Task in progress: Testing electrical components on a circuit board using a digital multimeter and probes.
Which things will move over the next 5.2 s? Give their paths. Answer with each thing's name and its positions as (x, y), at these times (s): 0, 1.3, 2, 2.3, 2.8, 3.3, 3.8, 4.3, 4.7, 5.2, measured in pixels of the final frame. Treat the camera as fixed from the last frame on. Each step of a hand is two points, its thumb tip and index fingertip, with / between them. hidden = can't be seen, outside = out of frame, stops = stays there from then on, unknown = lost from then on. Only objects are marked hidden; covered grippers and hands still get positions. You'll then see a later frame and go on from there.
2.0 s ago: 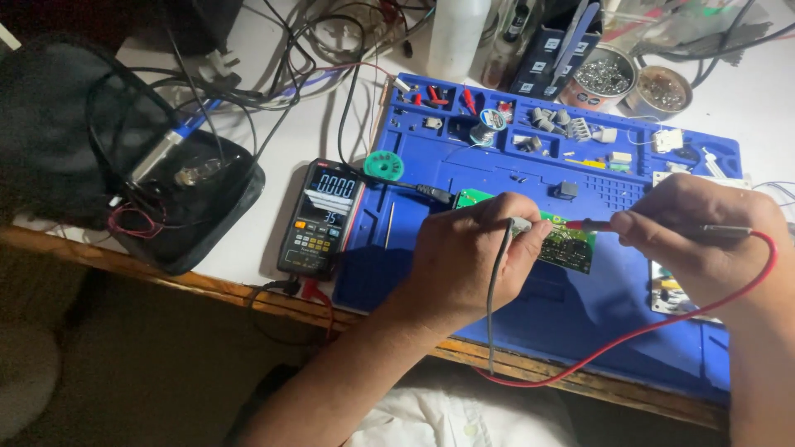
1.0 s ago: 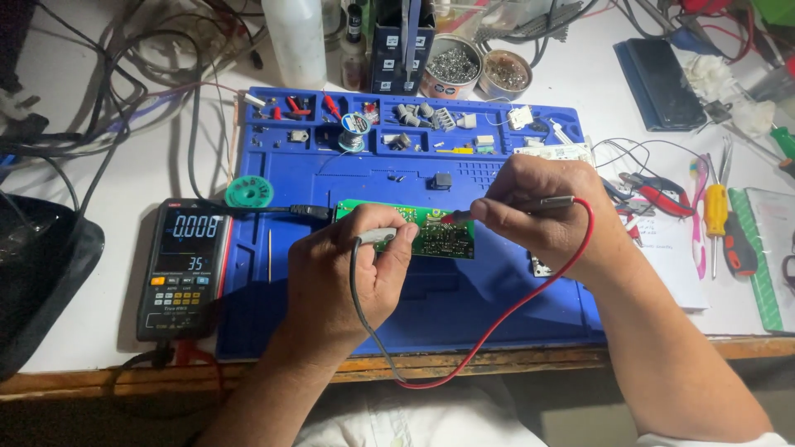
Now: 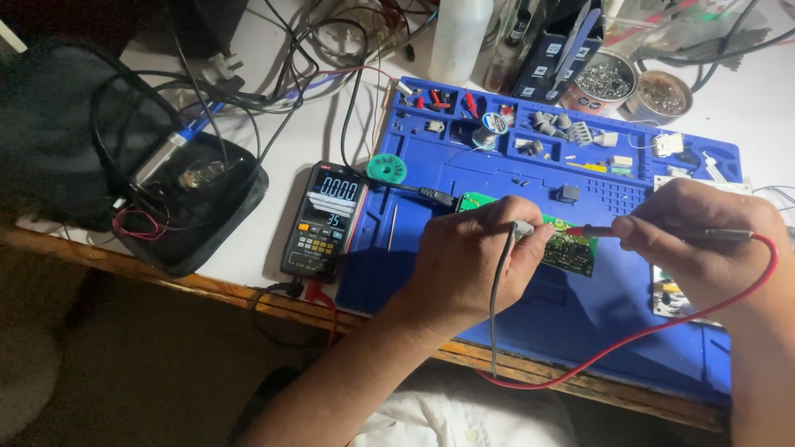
grey multimeter probe with black lead: (524, 230) (508, 229) (511, 230) (511, 231) (529, 230) (531, 228) (530, 230) (521, 237) (509, 218) (517, 216)
red-tipped multimeter probe with red lead: (658, 232) (659, 235) (658, 235) (654, 235) (659, 234) (661, 233) (663, 234) (689, 215) (705, 214) (695, 215)
left hand: (552, 231)/(532, 225) (539, 229)/(528, 228) (542, 231)/(530, 229) (542, 232)/(530, 229) (552, 231)/(532, 228) (554, 232)/(533, 227) (557, 232)/(535, 230) (552, 245)/(545, 210) (541, 227)/(529, 193) (545, 228)/(539, 187)
right hand: (617, 223)/(633, 236) (611, 229)/(636, 242) (608, 227)/(632, 242) (605, 226)/(633, 244) (613, 219)/(629, 234) (614, 221)/(633, 233) (618, 223)/(636, 233) (671, 200)/(673, 205) (686, 208)/(667, 190) (661, 207)/(681, 194)

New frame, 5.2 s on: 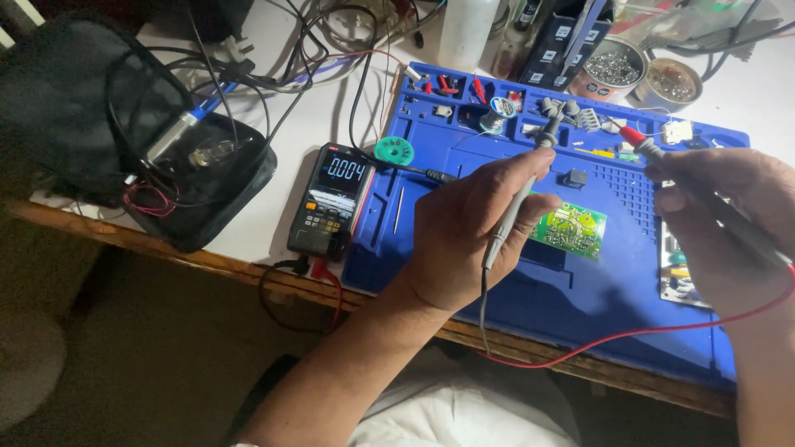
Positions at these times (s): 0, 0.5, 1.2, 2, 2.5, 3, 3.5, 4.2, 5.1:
grey multimeter probe with black lead: (523, 190) (569, 246) (454, 160) (480, 188) (465, 178) (448, 169) (448, 178) (439, 189) (431, 189)
red-tipped multimeter probe with red lead: (702, 196) (700, 201) (675, 226) (679, 243) (658, 236) (654, 234) (656, 218) (637, 220) (623, 219)
black power cord with plug: (439, 176) (439, 176) (439, 176) (439, 176) (439, 176) (439, 176) (439, 176) (439, 176) (461, 181)
left hand: (551, 202)/(545, 161) (610, 260)/(596, 198) (488, 152)/(486, 135) (526, 188)/(515, 182) (507, 173)/(502, 176) (484, 167)/(476, 171) (484, 171)/(481, 164) (458, 177)/(455, 144) (453, 182)/(449, 143)
right hand: (667, 189)/(688, 175) (660, 196)/(684, 168) (634, 212)/(635, 201) (631, 223)/(642, 232) (621, 221)/(624, 227) (616, 222)/(617, 229) (615, 216)/(612, 206) (592, 282)/(618, 208) (601, 263)/(613, 210)

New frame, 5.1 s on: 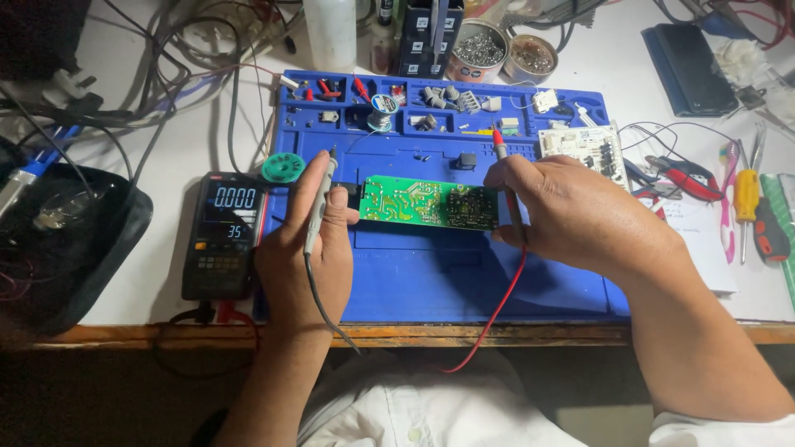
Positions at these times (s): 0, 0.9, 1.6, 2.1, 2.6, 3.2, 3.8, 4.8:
grey multimeter probe with black lead: (319, 205) (298, 199) (300, 203) (325, 206) (366, 223) (375, 221) (375, 222) (386, 218)
red-tipped multimeter probe with red lead: (511, 192) (528, 161) (530, 165) (516, 177) (511, 209) (498, 206) (497, 205) (505, 200)
green circuit board: (429, 204) (424, 185) (425, 187) (440, 203) stops
black power cord with plug: (348, 190) hidden hidden (361, 201) (322, 201) stops
left hand: (338, 194)/(327, 154) (312, 186)/(310, 144) (315, 190)/(318, 150) (344, 200)/(343, 163) (393, 217)/(392, 195) (400, 217)/(394, 198) (400, 216)/(395, 199) (407, 217)/(397, 202)
right hand: (501, 237)/(500, 186) (524, 187)/(507, 155) (509, 183)/(507, 156) (514, 232)/(509, 176) (488, 213)/(466, 195) (486, 210)/(471, 207) (480, 209)/(470, 206) (489, 208)/(479, 214)

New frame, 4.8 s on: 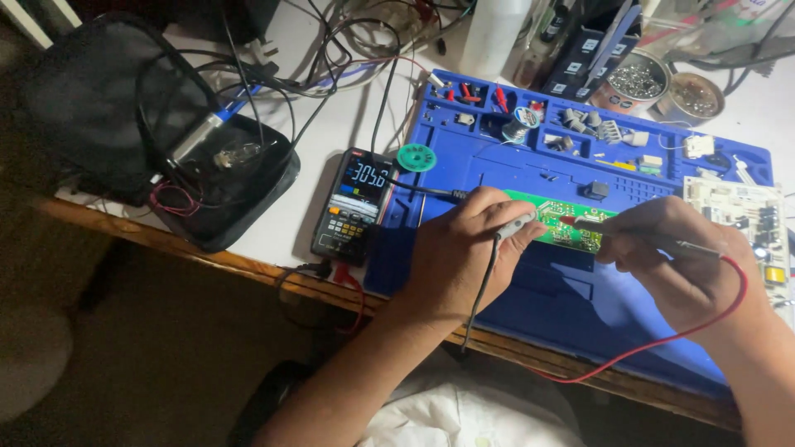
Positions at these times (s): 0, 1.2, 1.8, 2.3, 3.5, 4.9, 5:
red-tipped multimeter probe with red lead: (646, 236) (652, 234) (650, 233) (655, 233) (689, 220) (662, 220) (669, 219)
right hand: (625, 241)/(609, 244) (631, 234)/(617, 235) (630, 235)/(615, 240) (631, 233)/(615, 240) (670, 215)/(651, 211) (647, 218)/(634, 220) (644, 219)/(631, 221)

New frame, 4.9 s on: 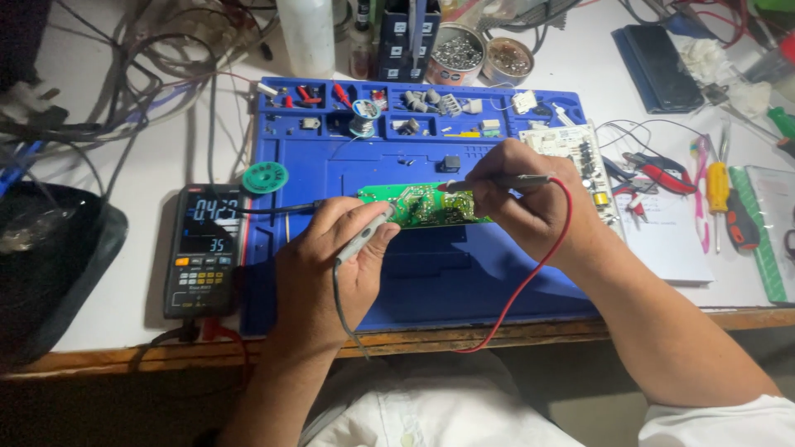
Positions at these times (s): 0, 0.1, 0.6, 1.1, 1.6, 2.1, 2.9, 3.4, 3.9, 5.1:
grey multimeter probe with black lead: (365, 235) (370, 231) (377, 227) (375, 229) (368, 233) (366, 233) (362, 230) (405, 162) (383, 174) (393, 175)
left hand: (395, 223)/(389, 207) (395, 222)/(386, 205) (402, 224)/(389, 206) (400, 224)/(388, 209) (396, 224)/(388, 206) (395, 225)/(387, 206) (392, 223)/(385, 204) (437, 174)/(424, 175) (415, 176)/(406, 180) (421, 178)/(412, 183)

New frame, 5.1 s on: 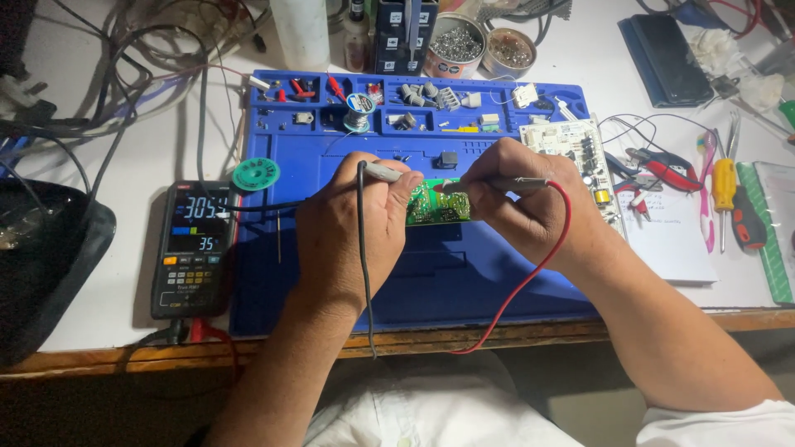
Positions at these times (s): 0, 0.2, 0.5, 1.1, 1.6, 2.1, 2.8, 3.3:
grey multimeter probe with black lead: (385, 173) (386, 173) (387, 172) (390, 172) (403, 166) (398, 175) (388, 176) (389, 177)
left hand: (413, 176)/(405, 180) (414, 175)/(405, 180) (416, 176)/(405, 180) (421, 175)/(407, 183) (423, 178)/(397, 200) (428, 182)/(408, 190) (417, 177)/(407, 180) (420, 179)/(408, 180)
right hand: (474, 185)/(470, 190) (475, 185)/(470, 191) (473, 184)/(469, 189) (476, 187)/(473, 191) (491, 184)/(478, 185) (479, 179)/(477, 182) (480, 181)/(474, 189) (480, 186)/(475, 194)

